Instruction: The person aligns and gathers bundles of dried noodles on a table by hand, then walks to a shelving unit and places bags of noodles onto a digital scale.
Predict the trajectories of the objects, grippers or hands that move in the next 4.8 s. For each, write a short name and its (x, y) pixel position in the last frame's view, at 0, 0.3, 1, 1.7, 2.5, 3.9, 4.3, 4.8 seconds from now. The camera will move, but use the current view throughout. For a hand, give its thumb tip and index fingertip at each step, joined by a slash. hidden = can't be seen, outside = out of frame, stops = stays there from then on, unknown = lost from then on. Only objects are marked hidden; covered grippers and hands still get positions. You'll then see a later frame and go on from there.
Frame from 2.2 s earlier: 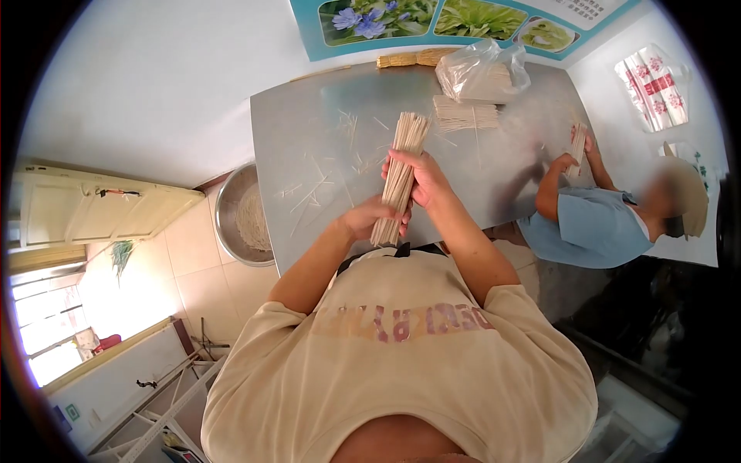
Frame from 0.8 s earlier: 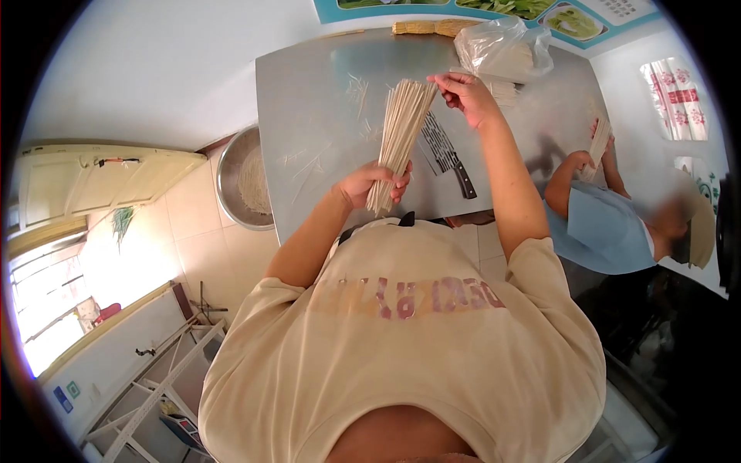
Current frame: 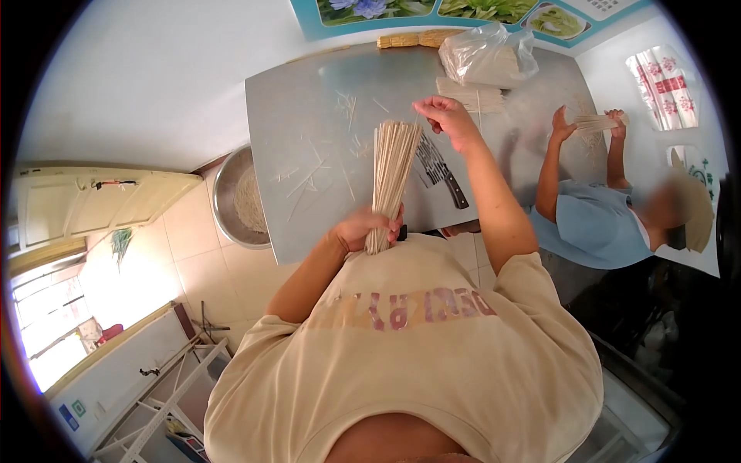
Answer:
bundle of dried noodles: (388, 188) (388, 182) (397, 175) (440, 162) (581, 68) (583, 35) (609, 106) (608, 149)
clear plastic bag of noodles: (487, 58) (487, 58) (487, 58) (487, 58) (487, 58) (501, 50) (478, 57) (501, 40)
left hand: (395, 226)/(403, 215) (396, 224)/(403, 214) (394, 203)/(420, 196) (440, 187)/(445, 190) (499, 55)/(476, 50) (496, 7)/(499, 12) (544, 51)/(535, 54) outside
right hand: (418, 105)/(416, 111) (415, 112)/(415, 119) (425, 124)/(383, 135) (451, 136)/(427, 138) (576, 59)/(581, 57) (576, 29)/(581, 24) (606, 105)/(610, 98) (601, 143)/(604, 137)

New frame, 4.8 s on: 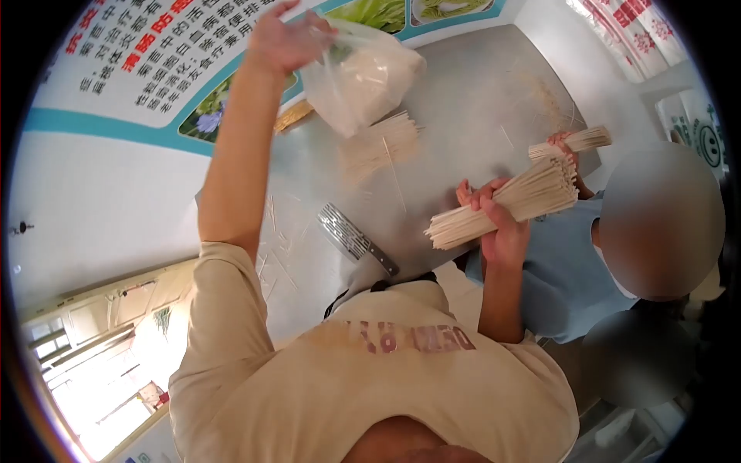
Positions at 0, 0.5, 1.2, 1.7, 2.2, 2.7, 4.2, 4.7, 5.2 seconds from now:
bundle of dried noodles: (505, 205) (440, 238) (263, 429) (217, 419) (185, 413) (187, 425) (194, 443) stops
clear plastic bag of noodles: (362, 79) (226, 253) outside outside outside outside outside stops
left hand: (301, 6)/(314, 15) (120, 335)/(134, 319) outside outside outside outside outside outside outside
right hand: (488, 203)/(498, 185) (423, 236)/(427, 214) (251, 430)/(242, 423) (209, 420)/(205, 415) (179, 414)/(177, 411) (181, 425)/(179, 422) (188, 442)/(187, 440) stops

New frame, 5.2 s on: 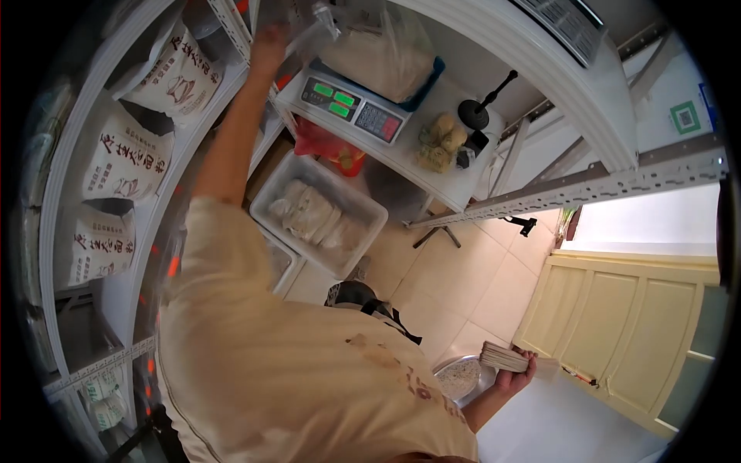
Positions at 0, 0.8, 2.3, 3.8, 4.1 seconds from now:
bundle of dried noodles: (518, 361) (376, 323) (283, 220) (242, 207) (240, 208)
small bunch of dried noodles: hidden hidden hidden (339, 209) (323, 141)
left hand: (298, 36)/(291, 34) (390, 336)/(394, 321) (290, 224)/(291, 218) (253, 209)/(260, 199) (250, 210)/(255, 199)
right hand: (533, 358)/(536, 356) (367, 326)/(361, 313) (285, 212)/(288, 208) (332, 191)/(328, 192) (304, 147)/(303, 140)

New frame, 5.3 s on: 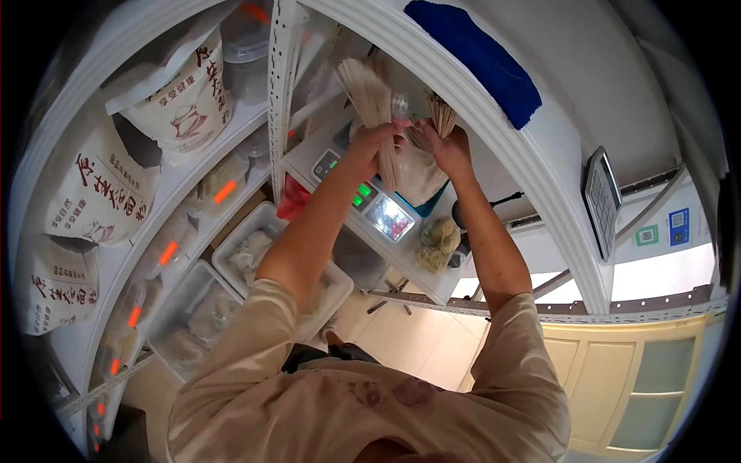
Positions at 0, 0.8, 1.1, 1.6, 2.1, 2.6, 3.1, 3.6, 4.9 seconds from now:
bundle of dried noodles: (376, 118) (345, 96) (348, 98) (297, 222) (251, 307) (242, 311) (271, 295) (272, 298) (245, 317)
clear plastic bag of noodles: (415, 164) (406, 158) (405, 155) (396, 152) (396, 153) (390, 163) (380, 177) (380, 177) (399, 150)
small bunch of dried noodles: (441, 119) (421, 130) (417, 127) hidden hidden hidden hidden hidden hidden
left hand: (399, 126)/(402, 123) (365, 99)/(363, 96) (368, 104)/(368, 100) (316, 241)/(319, 231) (274, 332)/(274, 326) (264, 323)/(265, 320) (291, 307)/(294, 302) (291, 304)/(296, 294) (260, 320)/(265, 319)
right hand: (422, 125)/(426, 114) (421, 141)/(435, 137) (418, 136)/(430, 130) (411, 139)/(417, 128) (423, 140)/(418, 141) (412, 142)/(407, 138) (280, 293)/(283, 293) (287, 291)/(289, 293) (438, 136)/(444, 136)

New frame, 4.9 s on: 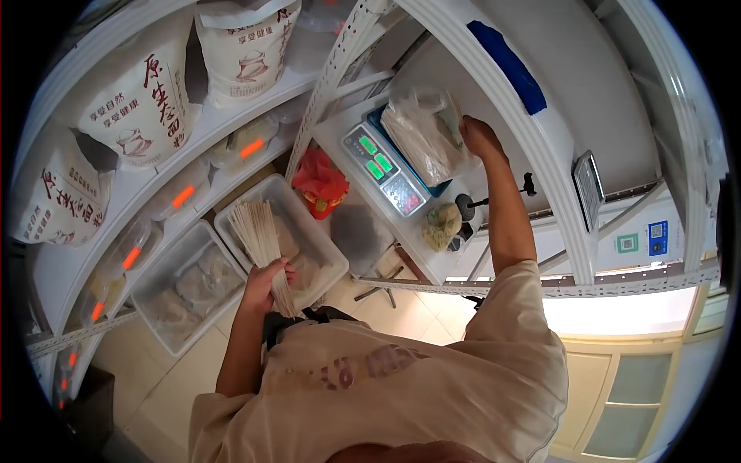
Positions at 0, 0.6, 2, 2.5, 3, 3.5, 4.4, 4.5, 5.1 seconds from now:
bundle of dried noodles: (267, 255) (269, 246) (243, 263) (240, 264) (238, 264) (242, 262) (171, 327) (169, 362) (215, 459)
clear plastic bag of noodles: (424, 135) (418, 138) (424, 138) (420, 139) (424, 136) (426, 137) (434, 198) (432, 219) (296, 346)
left hand: (283, 259)/(286, 260) (286, 252)/(288, 254) (257, 265)/(259, 266) (255, 266)/(257, 267) (256, 265)/(257, 268) (258, 265)/(263, 268) (184, 323)/(188, 324) (175, 353)/(179, 352) (215, 451)/(217, 448)
right hand: (462, 126)/(466, 127) (451, 137)/(454, 137) (502, 122)/(497, 119) (428, 115)/(432, 122) (461, 83)/(458, 82) (465, 88)/(460, 99) (524, 165)/(525, 171) (534, 184)/(536, 192) (297, 355)/(309, 365)

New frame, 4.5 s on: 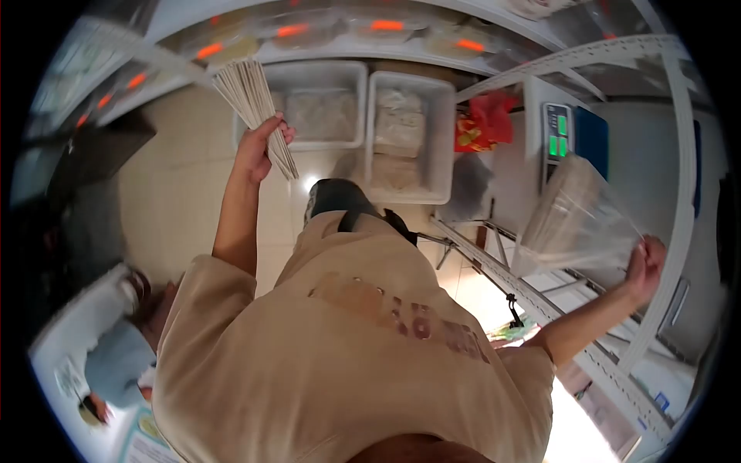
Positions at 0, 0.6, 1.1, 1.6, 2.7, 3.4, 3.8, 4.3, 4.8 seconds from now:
bundle of dried noodles: (262, 118) (194, 253) (193, 269) (206, 267) (177, 322) (215, 413) (181, 425) (197, 413) (152, 421)
clear plastic bag of noodles: (572, 218) (401, 221) (299, 113) (290, 103) hidden hidden hidden hidden hidden
left hand: (280, 114)/(282, 119) (204, 245)/(208, 244) (199, 262)/(204, 261) (213, 260)/(217, 261) (177, 313)/(180, 309) (218, 407)/(218, 401) (241, 406)/(240, 398) (231, 404)/(230, 396) (231, 400)/(231, 392)
right hand: (662, 257)/(657, 265) (539, 177)/(535, 198) (320, 94)/(326, 94) (296, 114)/(301, 113) (170, 298)/(178, 298) (215, 422)/(214, 418) (187, 430)/(186, 426) (200, 417)/(199, 415) (150, 426)/(151, 424)

